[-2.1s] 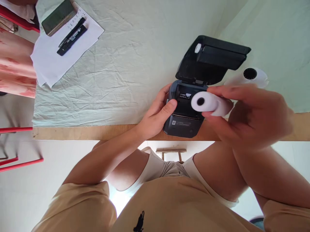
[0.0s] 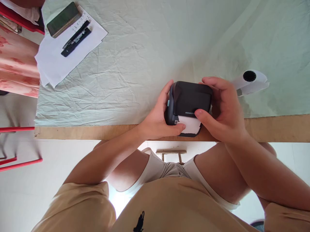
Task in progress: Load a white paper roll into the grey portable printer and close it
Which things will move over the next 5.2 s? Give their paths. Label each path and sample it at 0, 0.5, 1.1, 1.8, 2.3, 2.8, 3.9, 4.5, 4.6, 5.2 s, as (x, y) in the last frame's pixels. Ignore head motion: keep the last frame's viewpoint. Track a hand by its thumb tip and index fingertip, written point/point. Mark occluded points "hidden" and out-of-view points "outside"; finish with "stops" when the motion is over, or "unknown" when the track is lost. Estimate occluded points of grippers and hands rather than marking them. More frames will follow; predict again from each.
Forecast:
thick white paper roll: (189, 125) (185, 126) (187, 128) (187, 124) (192, 105) (191, 108) (217, 97) stops
thin white paper roll with wide black core: (247, 82) (247, 82) (247, 82) (247, 82) (247, 82) (247, 82) (247, 82) (241, 81) (241, 83) (245, 78)
left hand: (186, 135)/(175, 78) (178, 112)/(184, 89) (173, 88)/(185, 91) (179, 97)/(184, 105) (181, 98)/(182, 104) (182, 99)/(182, 105) (179, 94)/(183, 97) (180, 96)/(183, 97) (180, 97)/(183, 98) (178, 97)/(183, 99)
right hand: (192, 111)/(198, 84) (188, 116)/(193, 86) (191, 120)/(202, 80) (194, 116)/(210, 96) (212, 102)/(209, 96) (194, 111)/(184, 104) (205, 104)/(206, 90) (221, 87)/(232, 70) (221, 90)/(232, 72) (227, 88)/(249, 62)

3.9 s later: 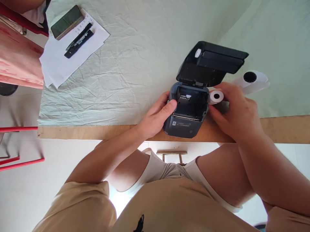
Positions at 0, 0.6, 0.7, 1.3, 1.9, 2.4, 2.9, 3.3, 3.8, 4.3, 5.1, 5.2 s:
thin white paper roll with wide black core: (248, 82) (241, 82) (241, 84) (245, 79) (195, 101) (192, 103) (188, 109) (188, 107) (190, 111) (188, 126) (185, 127) (184, 126)
left hand: (179, 95)/(183, 98) (180, 96)/(183, 98) (180, 98)/(183, 99) (178, 98)/(183, 99) (177, 99)/(183, 98) (178, 99)/(184, 98) (178, 98)/(184, 97) (186, 116)/(180, 83) (188, 132)/(176, 81) (185, 124)/(179, 84) (174, 92)/(182, 95) (177, 93)/(181, 98)
right hand: (205, 105)/(207, 90) (221, 88)/(233, 71) (221, 90)/(233, 73) (227, 88)/(249, 63) (190, 100)/(191, 106) (189, 105)/(184, 106) (195, 105)/(187, 114) (187, 127)/(185, 123) (218, 102)/(250, 51) (196, 109)/(197, 96) (195, 115)/(196, 88) (191, 116)/(195, 87)

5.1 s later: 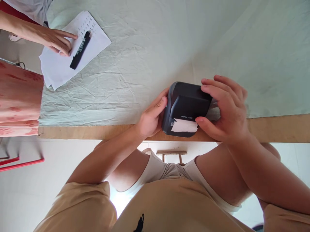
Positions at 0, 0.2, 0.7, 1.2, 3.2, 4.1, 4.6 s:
thick white paper roll: (215, 95) (215, 95) (215, 95) (215, 95) (215, 95) (216, 98) (216, 102)
thin white paper roll with wide black core: (185, 126) (184, 126) (182, 126) (185, 117) hidden (240, 80) (240, 80)
left hand: (174, 92)/(182, 95) (177, 93)/(180, 98) (176, 89)/(180, 102) (172, 92)/(183, 95) (180, 93)/(181, 102) stops
right hand: (194, 115)/(196, 87) (190, 116)/(194, 87) (185, 120)/(194, 86) (209, 113)/(212, 92) unknown

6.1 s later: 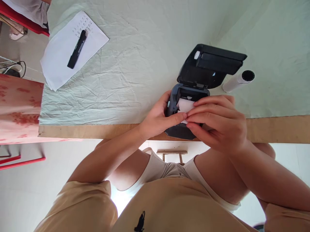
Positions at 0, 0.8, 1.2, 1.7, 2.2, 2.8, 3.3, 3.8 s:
thick white paper roll: (187, 106) (190, 125) (186, 127) (188, 126) (184, 127) (191, 106) (190, 104) (247, 86)
left hand: (193, 120)/(182, 96) (192, 130)/(178, 81) (185, 111)/(185, 94) (178, 93)/(186, 92) (180, 89)/(180, 103) (184, 92)/(182, 103) (188, 96)/(183, 104) (186, 94)/(181, 102)
right hand: (187, 118)/(186, 125) (227, 104)/(204, 89) (187, 115)/(191, 88) (196, 115)/(198, 83) (189, 124)/(198, 85) (223, 99)/(217, 90) (195, 104)/(192, 104) (231, 87)/(231, 64)

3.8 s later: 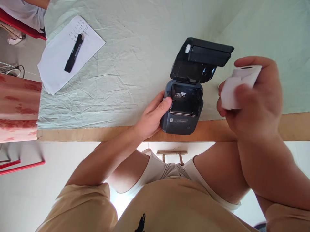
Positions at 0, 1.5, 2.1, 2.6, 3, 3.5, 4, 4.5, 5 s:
thick white paper roll: (240, 86) (212, 96) stops
thin white paper roll with wide black core: hidden (231, 84) (231, 84) (256, 89) (191, 101) (190, 103) (187, 98) (184, 102) (186, 103)
right hand: (225, 87)/(224, 64) (221, 94)/(221, 76) (220, 93)/(220, 72) (220, 101)/(230, 79) (192, 100)/(187, 111) (192, 104)/(184, 111) (191, 100)/(182, 102) (192, 101)/(185, 108) (206, 98)/(192, 108)

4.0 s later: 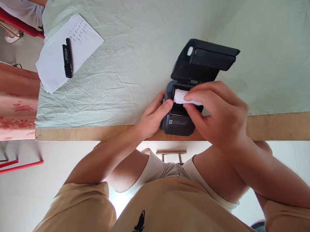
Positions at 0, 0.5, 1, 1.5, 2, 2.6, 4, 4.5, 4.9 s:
thin white paper roll with wide black core: (186, 97) (183, 102) (185, 103) (183, 107) (184, 108) (183, 108) (181, 125) (181, 125) (178, 124)
left hand: (174, 92)/(178, 100) (175, 95)/(178, 101) (176, 94)/(179, 97) (182, 115)/(173, 84) (179, 127)/(172, 79) (181, 121)/(173, 82) (182, 114)/(180, 98) (168, 90)/(178, 100) (174, 88)/(173, 103)
right hand: (190, 100)/(182, 102) (191, 101)/(184, 108) (205, 97)/(191, 108) (180, 123)/(177, 126) (207, 101)/(215, 77) (178, 111)/(191, 83) (185, 107)/(185, 87) (188, 110)/(187, 83) (181, 116)/(191, 84)

